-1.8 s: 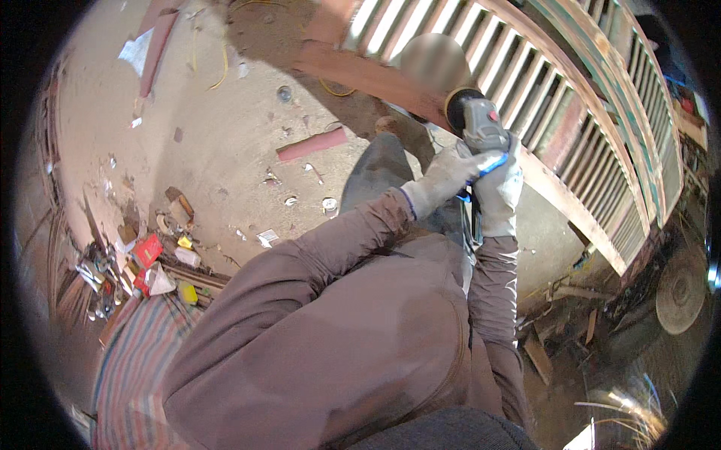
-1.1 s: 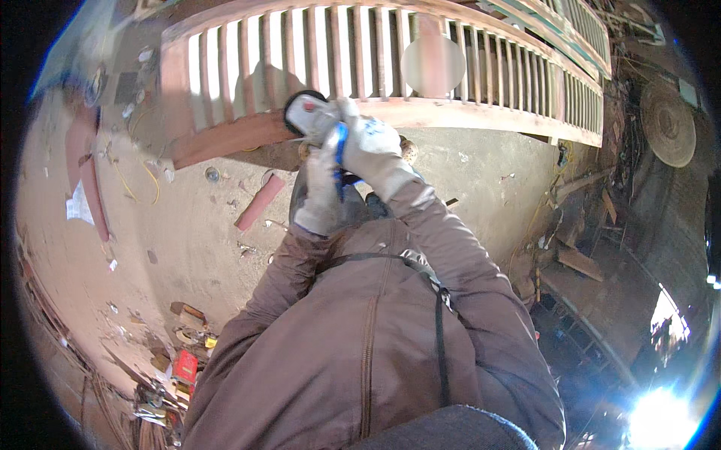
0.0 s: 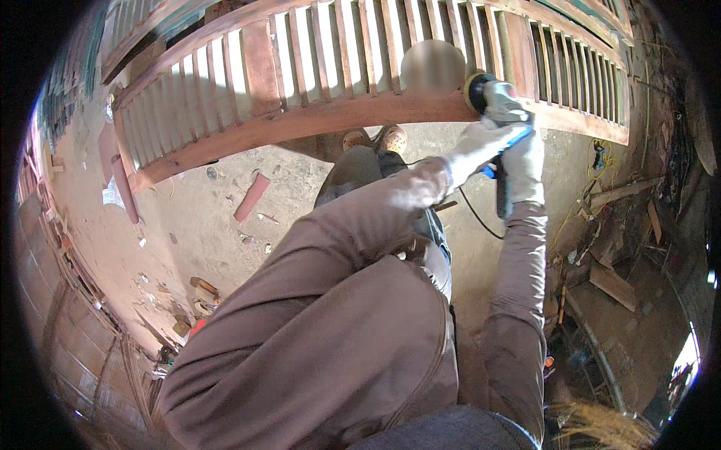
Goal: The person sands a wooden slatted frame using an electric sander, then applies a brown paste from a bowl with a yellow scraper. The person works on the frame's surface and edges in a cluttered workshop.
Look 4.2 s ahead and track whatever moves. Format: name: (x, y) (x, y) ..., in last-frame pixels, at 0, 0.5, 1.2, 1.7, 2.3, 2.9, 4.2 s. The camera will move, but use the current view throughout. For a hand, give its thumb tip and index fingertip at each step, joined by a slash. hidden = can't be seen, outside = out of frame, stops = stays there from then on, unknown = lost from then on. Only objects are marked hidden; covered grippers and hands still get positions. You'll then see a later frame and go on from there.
electric disc sander: (504, 118) (454, 117) (614, 143) (630, 155) (630, 147) (631, 84) (607, 61)
left hand: (524, 130)/(513, 131) (466, 127)/(469, 127) (627, 156)/(620, 156) (647, 161)/(638, 161) (646, 156)/(635, 156) (648, 85)/(641, 88) (622, 63)/(616, 69)
right hand: (499, 122)/(512, 117) (459, 128)/(478, 103) (606, 147)/(615, 143) (627, 153)/(631, 153) (629, 146)/(629, 146) (627, 79)/(633, 80) (603, 61)/(609, 57)

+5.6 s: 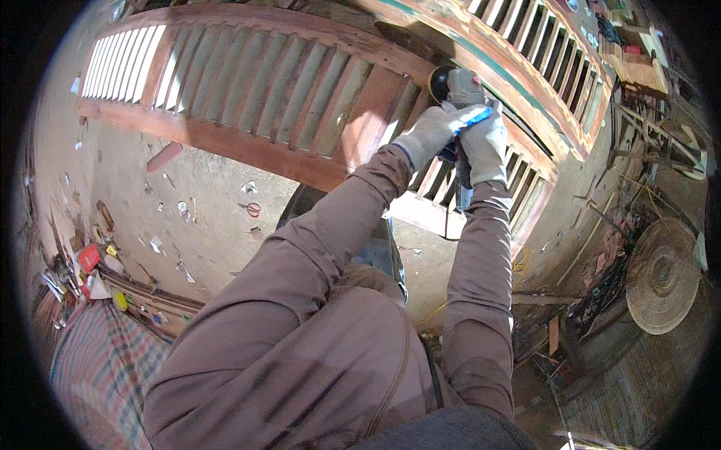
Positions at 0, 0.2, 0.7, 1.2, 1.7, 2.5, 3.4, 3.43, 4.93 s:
electric disc sander: (464, 107) (424, 79) (460, 100) (389, 149) (362, 211) (422, 338) (232, 312) (225, 308) (170, 218)
left hand: (480, 113)/(478, 119) (431, 76)/(434, 89) (479, 104)/(467, 115) (408, 153)/(413, 153) (367, 231)/(370, 226) (349, 337)/(350, 309) (238, 335)/(254, 319) (232, 333)/(247, 318) (185, 228)/(182, 218)
right hand: (463, 111)/(491, 101) (434, 81)/(457, 71) (474, 112)/(499, 97) (398, 158)/(415, 129) (347, 227)/(385, 190) (485, 324)/(485, 292) (245, 285)/(232, 268) (235, 281)/(223, 268) (155, 209)/(159, 192)

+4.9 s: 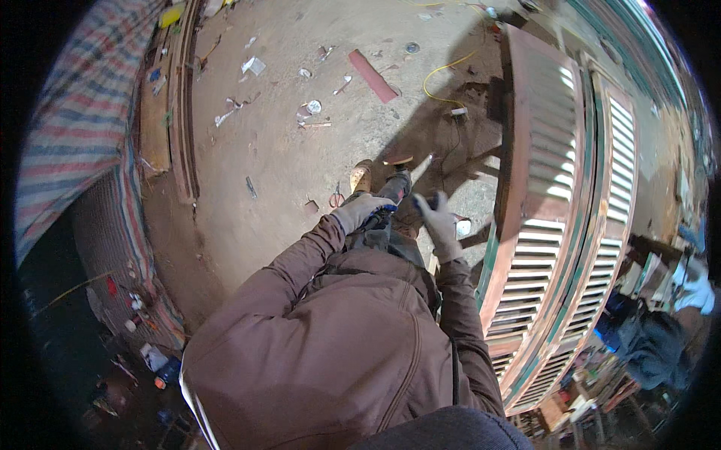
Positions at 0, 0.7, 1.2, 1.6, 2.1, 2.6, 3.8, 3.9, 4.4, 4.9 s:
electric disc sander: (392, 193) (340, 118) (330, 130) (344, 129) stops
left hand: (383, 215)/(394, 211) (352, 134)/(344, 135) (349, 162)/(340, 158) (328, 157)/(325, 160) (393, 17)/(393, 23) outside/(447, 2) outside (501, 4)/(501, 4) outside outside
right hand: (420, 196)/(430, 190) (547, 151)/(571, 146) (535, 156)/(561, 149) (501, 140)/(531, 131) (495, 152)/(511, 143) (516, 62)/(544, 86) (516, 76)/(547, 102) (506, 70)/(535, 94) (488, 1)/(501, 23) outside/(492, 5)

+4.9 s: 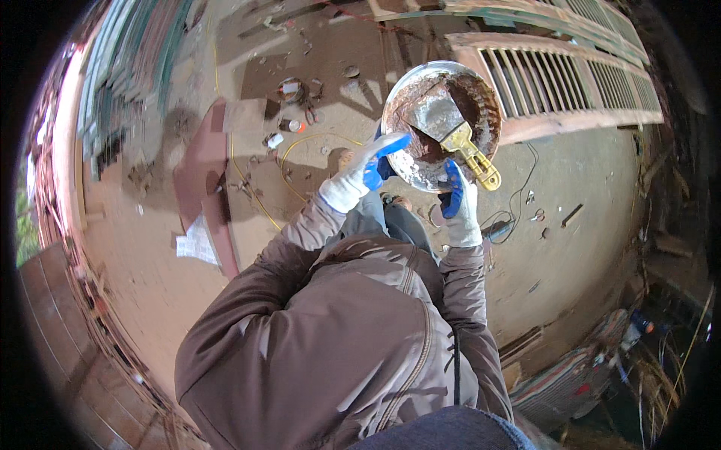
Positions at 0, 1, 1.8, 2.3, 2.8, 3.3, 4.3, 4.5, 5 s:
metal bowl of brown paste: (442, 126) (340, 32) (467, 7) (471, 39) (374, 3) (359, 5) stops
yellow-handled scraper: (460, 137) (389, 87) (451, 34) (555, 25) outside outside outside outside outside
left hand: (383, 137)/(403, 132) (373, 90)/(387, 60) (424, 86)/(434, 70) (389, 67)/(396, 68) (319, 29)/(325, 29) (303, 29)/(313, 28) (297, 23)/(306, 19) stops
right hand: (448, 168)/(450, 159) (422, 110)/(431, 101) (439, 120)/(450, 98) (472, 115)/(473, 108) (459, 77)/(469, 66) (435, 76)/(443, 63) (447, 86)/(457, 75) (449, 75)/(457, 64) (435, 76)/(445, 64)

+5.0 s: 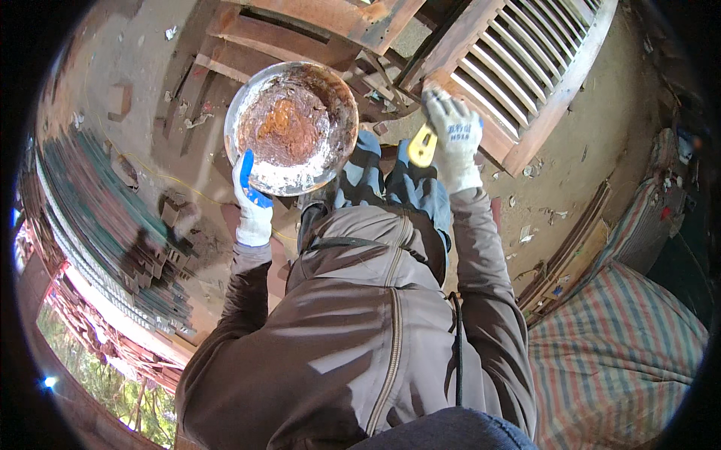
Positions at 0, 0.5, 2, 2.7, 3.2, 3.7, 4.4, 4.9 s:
metal bowl of brown paste: (292, 128) (295, 126) (300, 127) (299, 124) (295, 119) (297, 118) (302, 119) (307, 120)
yellow-handled scraper: (426, 133) (430, 147) (454, 146) (458, 176) (470, 192) (472, 195) (488, 188) (473, 186)
left hand: (243, 170)/(243, 151) (246, 165)/(248, 146) (253, 168)/(254, 149) (245, 163)/(248, 142) (235, 154)/(238, 131) (234, 153)/(238, 132) (237, 154)/(242, 132) (241, 152)/(249, 129)
right hand: (432, 115)/(431, 93) (432, 129)/(429, 107) (447, 126)/(441, 106) (453, 162)/(452, 140) (487, 180)/(494, 163) (480, 179)/(486, 163) (487, 174)/(492, 154) (475, 166)/(478, 150)

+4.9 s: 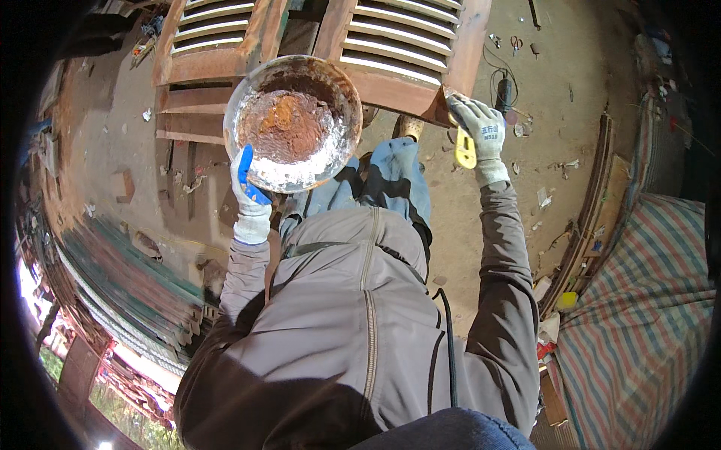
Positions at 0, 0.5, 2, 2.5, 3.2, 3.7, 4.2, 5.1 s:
metal bowl of brown paste: (293, 124) (316, 107) (303, 98) (304, 94) (306, 101) (295, 105) stops
yellow-handled scraper: (462, 134) (490, 130) (472, 134) (514, 137) (432, 156) (398, 135) (480, 164) (481, 119)
left hand: (242, 166)/(245, 146) (262, 141)/(271, 120) (254, 132)/(257, 115) (253, 130)/(256, 113) (254, 131)/(262, 115) (245, 133)/(249, 117) (241, 127)/(247, 112) (249, 136)/(252, 121)
right hand: (456, 115)/(452, 99) (478, 127)/(470, 115) (462, 120)/(469, 112) (506, 133)/(501, 121) (443, 124)/(456, 110) (415, 123)/(423, 115) (482, 162)/(478, 150) (474, 110)/(465, 93)

